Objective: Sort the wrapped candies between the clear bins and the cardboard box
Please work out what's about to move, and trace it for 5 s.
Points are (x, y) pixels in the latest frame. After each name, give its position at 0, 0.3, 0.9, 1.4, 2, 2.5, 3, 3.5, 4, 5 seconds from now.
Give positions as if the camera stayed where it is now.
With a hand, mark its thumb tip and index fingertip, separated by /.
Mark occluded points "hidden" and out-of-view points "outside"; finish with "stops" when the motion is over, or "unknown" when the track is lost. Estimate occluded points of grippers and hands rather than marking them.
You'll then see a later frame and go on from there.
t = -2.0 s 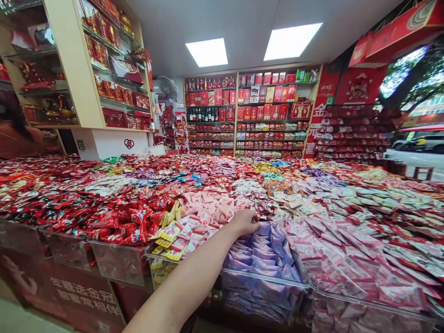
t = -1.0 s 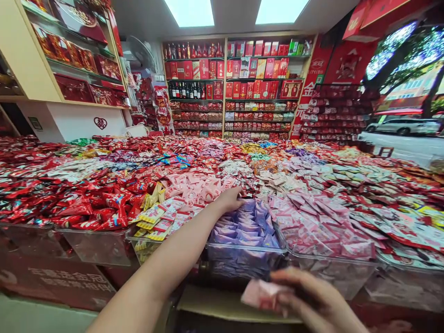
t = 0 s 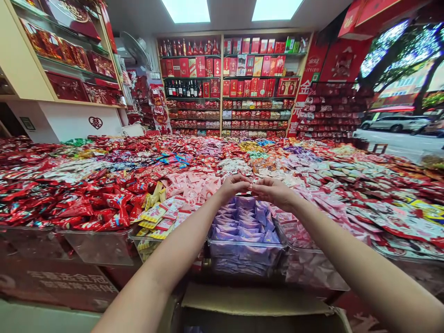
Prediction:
pink wrapped candy: (248, 192) (247, 196) (223, 216) stops
purple wrapped candy: hidden hidden hidden hidden outside (244, 315) (239, 303) (248, 205) stops
left hand: (250, 181)/(250, 183) (239, 172)/(240, 171) (241, 168)/(242, 164) outside outside (247, 314)/(235, 279) (227, 306)/(226, 288) (190, 299)/(195, 289) (192, 301)/(199, 292) (193, 299)/(200, 292)
right hand: (252, 187)/(254, 190) (253, 200)/(253, 195) (231, 215)/(230, 213) unknown

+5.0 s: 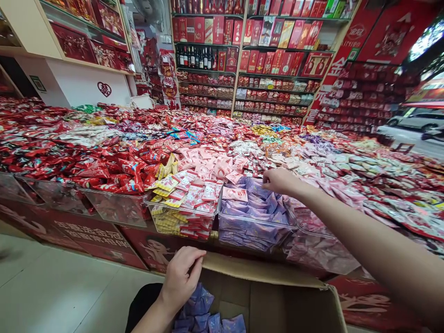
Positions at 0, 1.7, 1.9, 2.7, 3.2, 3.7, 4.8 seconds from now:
purple wrapped candy: hidden (235, 329) (235, 329) (255, 281) (267, 252) (266, 245) (261, 272)
purple wrapped candy: hidden hidden hidden hidden (250, 269) (235, 272) (224, 275)
left hand: (200, 259)/(207, 255) (201, 262)/(207, 257) (201, 261)/(207, 257) (203, 282)/(214, 273) (262, 281)/(261, 265) (244, 255)/(241, 255) (242, 278)/(238, 258)
right hand: (264, 187)/(264, 185) (260, 198)/(252, 191) outside unknown

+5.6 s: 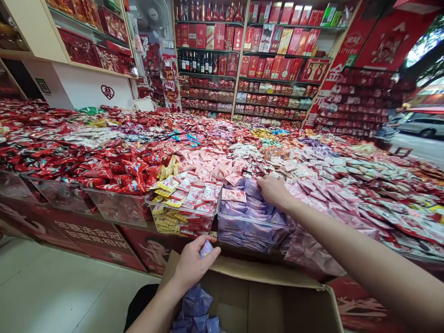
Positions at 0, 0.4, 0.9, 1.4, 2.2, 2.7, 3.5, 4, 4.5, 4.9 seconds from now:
purple wrapped candy: (207, 248) (206, 249) (207, 250) (230, 209) (254, 198) (255, 185) (255, 184) (256, 184) stops
left hand: (218, 248)/(216, 243) (218, 248)/(216, 243) (218, 248)/(216, 243) (238, 211)/(245, 202) (253, 194)/(248, 195) (252, 186)/(250, 185) (251, 185)/(248, 185) (246, 182)/(250, 180) (252, 186)/(251, 183) (259, 166)/(260, 159)
right hand: (263, 188)/(260, 188) (262, 187)/(258, 188) (253, 188)/(249, 187) (260, 189)/(257, 184) (262, 185)/(257, 179) (264, 190)/(260, 185) (262, 189)/(262, 185) (266, 191)/(265, 188) (267, 189)/(268, 185) (262, 182)/(262, 179)

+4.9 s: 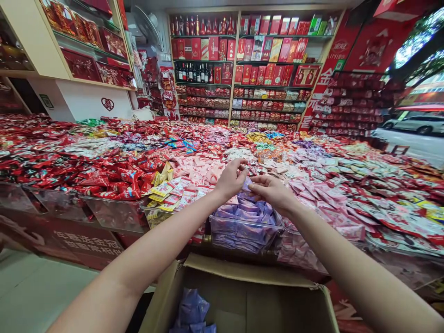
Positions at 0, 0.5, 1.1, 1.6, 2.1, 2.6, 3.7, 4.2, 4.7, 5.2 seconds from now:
purple wrapped candy: (247, 186) (255, 179) (243, 181) (250, 189) (251, 184) (256, 196) hidden hidden hidden hidden
purple wrapped candy: hidden hidden (261, 196) (269, 197) (276, 182) (277, 189) (247, 193) (251, 190) (252, 189) (262, 193)
left hand: (247, 170)/(248, 163) (254, 182)/(255, 172) (240, 184)/(241, 174) (245, 191)/(247, 183) (247, 185)/(252, 177) (249, 194)/(256, 192) (242, 190)/(247, 183) (247, 191)/(248, 185) (246, 198)/(247, 191) (269, 197)/(267, 180)
right hand: (249, 185)/(250, 182) (255, 182)/(259, 181) (263, 197)/(264, 195) (274, 191)/(279, 196) (288, 179)/(292, 183) (285, 180)/(282, 178) (252, 194)/(250, 191) (255, 190)/(258, 188) (256, 193)/(260, 192) (263, 175)/(265, 188)

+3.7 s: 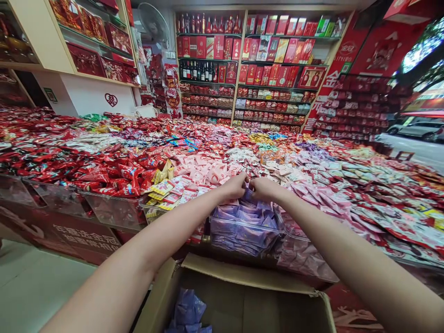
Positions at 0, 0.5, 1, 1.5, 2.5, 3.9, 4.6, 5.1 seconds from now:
pink wrapped candy: hidden hidden hidden hidden hidden (230, 202) (227, 181) hidden
purple wrapped candy: (248, 194) (253, 191) (253, 190) (264, 195) (248, 193) (250, 190) stops
left hand: (243, 191)/(249, 184) (249, 192)/(250, 187) (248, 200)/(248, 193) (272, 200)/(270, 182) (243, 201)/(246, 192) (234, 197)/(234, 193) (225, 194)/(224, 187) (222, 199)/(227, 194)
right hand: (254, 196)/(251, 192) (257, 192)/(260, 190) (258, 194)/(262, 193) (266, 177)/(268, 190) (258, 196)/(256, 196) (259, 200)/(259, 200) (272, 215)/(272, 217) (259, 214)/(254, 215)

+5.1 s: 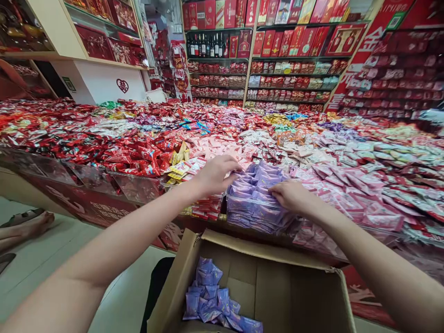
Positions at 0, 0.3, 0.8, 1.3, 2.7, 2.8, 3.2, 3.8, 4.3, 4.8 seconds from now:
left hand: (238, 177)/(243, 172) (239, 262)/(254, 261) (245, 202)/(256, 197) (258, 169)/(262, 168) (255, 164)/(257, 164) (255, 163)/(256, 164) (259, 163)/(257, 162) (260, 164)/(262, 162) (263, 166)/(264, 165) (259, 171)/(264, 170)
right hand: (274, 193)/(269, 194) (275, 179)/(274, 177) (268, 186)/(272, 181) (281, 172)/(276, 171) (269, 170)/(269, 170) (270, 171)/(270, 171) (272, 167)/(270, 167) (270, 177)/(265, 176) (271, 188)/(268, 183) (277, 181)/(274, 180)

